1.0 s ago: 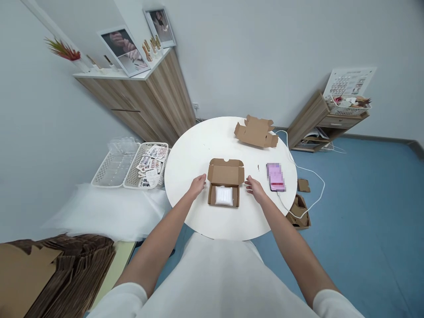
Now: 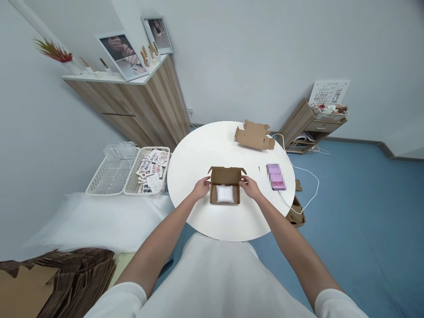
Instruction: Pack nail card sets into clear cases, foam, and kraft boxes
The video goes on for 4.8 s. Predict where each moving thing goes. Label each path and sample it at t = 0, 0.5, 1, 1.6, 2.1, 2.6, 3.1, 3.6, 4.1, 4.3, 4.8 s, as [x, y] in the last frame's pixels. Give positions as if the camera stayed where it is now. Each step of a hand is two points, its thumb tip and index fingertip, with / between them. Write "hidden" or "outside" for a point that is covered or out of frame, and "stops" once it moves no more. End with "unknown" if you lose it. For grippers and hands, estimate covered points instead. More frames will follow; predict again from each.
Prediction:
folded kraft mailer box: [225, 186] [222, 199] [223, 200] [223, 206] [224, 200] [223, 197] [224, 197] [224, 198] [226, 205] [228, 205] [230, 203]
left hand: [209, 186]/[211, 177] [203, 187]/[211, 192] [210, 207]/[206, 195] [209, 205]/[212, 198] [211, 202]/[213, 197] [211, 196]/[212, 187] [209, 193]/[211, 188] [210, 201]/[211, 192] [215, 211]/[210, 202] [216, 208]/[212, 197] [221, 208]/[216, 194]
right hand: [242, 184]/[240, 177] [246, 203]/[239, 194] [238, 208]/[242, 200] [238, 216]/[241, 202] [239, 204]/[239, 195] [240, 195]/[237, 197] [241, 198]/[239, 193] [240, 205]/[240, 198] [239, 216]/[243, 211] [243, 212]/[249, 205] [241, 210]/[245, 200]

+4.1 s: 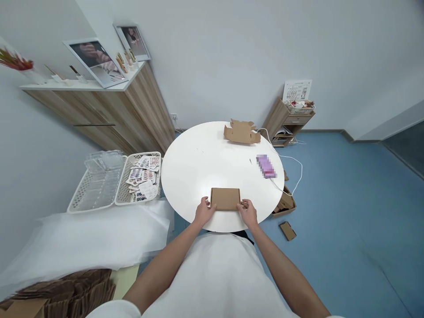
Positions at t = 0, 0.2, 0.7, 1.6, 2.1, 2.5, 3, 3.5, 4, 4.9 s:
folded kraft mailer box: [225, 199] [227, 198] [229, 196] [322, 205] [316, 191] hidden hidden hidden hidden hidden
left hand: [215, 205]/[209, 198] [216, 202]/[210, 194] [220, 203]/[214, 191] [315, 208]/[309, 195] [302, 207]/[301, 201] [254, 210]/[252, 202] [179, 245]/[175, 238] [164, 242]/[158, 240] [140, 210]/[136, 206] [145, 193]/[143, 190]
right hand: [239, 205]/[242, 201] [242, 201]/[246, 195] [240, 201]/[242, 192] [336, 214]/[337, 213] [324, 216]/[324, 210] [278, 206]/[275, 199] [199, 236]/[192, 230] [188, 223]/[183, 218] [154, 204]/[151, 200] [157, 189]/[156, 189]

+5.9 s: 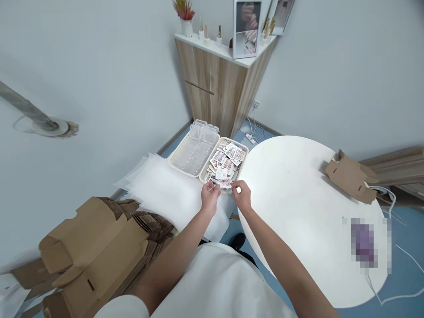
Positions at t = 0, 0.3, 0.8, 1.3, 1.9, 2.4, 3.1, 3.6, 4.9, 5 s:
press-on nail card: [223, 185] [246, 201] [294, 240] [307, 251] [287, 228] [255, 202] [248, 198] [248, 191] stops
left hand: [218, 185]/[213, 182] [242, 207]/[238, 203] [290, 245]/[282, 236] [300, 251]/[295, 244] [283, 236]/[279, 222] [248, 207]/[249, 197] [240, 204]/[242, 192] [242, 198]/[244, 186] [212, 217]/[212, 208] [207, 207]/[206, 198]
right hand: [235, 188]/[232, 187] [258, 211]/[253, 210] [314, 249]/[305, 239] [326, 256]/[319, 254] [295, 243]/[299, 226] [260, 212]/[261, 197] [251, 210]/[257, 198] [250, 201]/[256, 190] [235, 208]/[233, 204] [229, 200]/[227, 196]

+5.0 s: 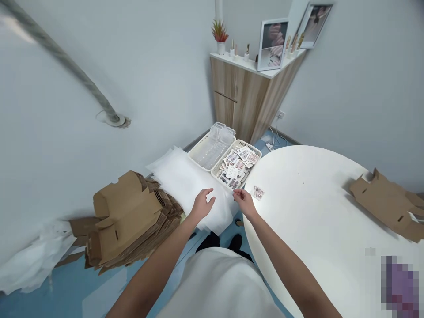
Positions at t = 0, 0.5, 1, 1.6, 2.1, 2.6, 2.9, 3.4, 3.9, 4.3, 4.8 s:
clear hinged plastic case: hidden hidden [225, 140] [221, 148] [227, 217] [277, 270] [324, 299] [347, 306] [347, 297] [337, 293] [359, 298]
left hand: [213, 198]/[214, 191] [215, 156]/[214, 150] [223, 144]/[221, 135] [217, 153]/[217, 144] [219, 214]/[218, 208] [270, 264]/[264, 259] [319, 313]/[315, 292] [340, 301]/[334, 290] [336, 317]/[336, 267] [328, 305]/[333, 269] outside/[347, 269]
right hand: [234, 196]/[234, 192] [227, 159]/[230, 155] [226, 145]/[232, 139] [227, 154]/[230, 146] [237, 223]/[239, 215] [290, 293]/[287, 284] [333, 317]/[335, 312] outside outside/[361, 312] outside/[346, 293] outside/[363, 298]

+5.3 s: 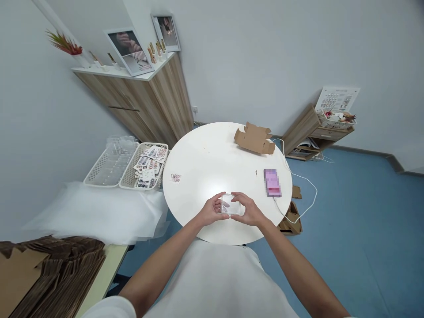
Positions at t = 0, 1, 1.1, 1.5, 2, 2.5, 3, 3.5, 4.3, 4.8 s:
clear hinged plastic case: [231, 204] [231, 204] [232, 203] [230, 202] [227, 205] [227, 204] [226, 198] [226, 194] stops
left hand: [230, 218]/[227, 193] [227, 216]/[226, 196] [226, 215]/[225, 197] [223, 215]/[221, 203] [222, 215]/[220, 207] [221, 217]/[217, 206] [221, 217]/[220, 204] [217, 212]/[215, 200] [177, 197]/[172, 190] [172, 187]/[169, 178]
right hand: [234, 218]/[232, 203] [238, 193]/[234, 194] [239, 190]/[234, 192] [241, 195]/[232, 195] [233, 216]/[232, 210] [231, 219]/[233, 210] [231, 215]/[231, 207] [232, 212]/[234, 204] [211, 203]/[213, 196] [179, 186]/[183, 178]

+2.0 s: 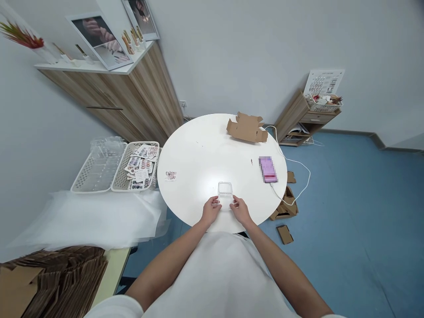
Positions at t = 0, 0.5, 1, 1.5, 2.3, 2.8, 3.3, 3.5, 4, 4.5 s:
press-on nail card: [171, 176] [171, 176] [171, 176] [171, 176] [171, 176] [169, 176] [170, 176] [170, 177] [174, 178] [195, 190]
clear hinged plastic case: [225, 196] [225, 195] [224, 189] stops
left hand: [221, 206]/[219, 198] [221, 208]/[216, 198] [220, 208]/[218, 196] [216, 204]/[213, 193] [174, 194]/[168, 188] [168, 184]/[163, 176] [167, 183]/[165, 176] [166, 184]/[166, 177] [172, 186]/[170, 175] [189, 198]/[192, 182]
right hand: [232, 205]/[230, 200] [231, 208]/[232, 200] [230, 205]/[229, 197] [231, 202]/[232, 194] [210, 196]/[210, 189] [175, 182]/[178, 175] [173, 181]/[177, 175] [173, 179]/[175, 176] [179, 180]/[183, 176] [201, 198]/[204, 184]

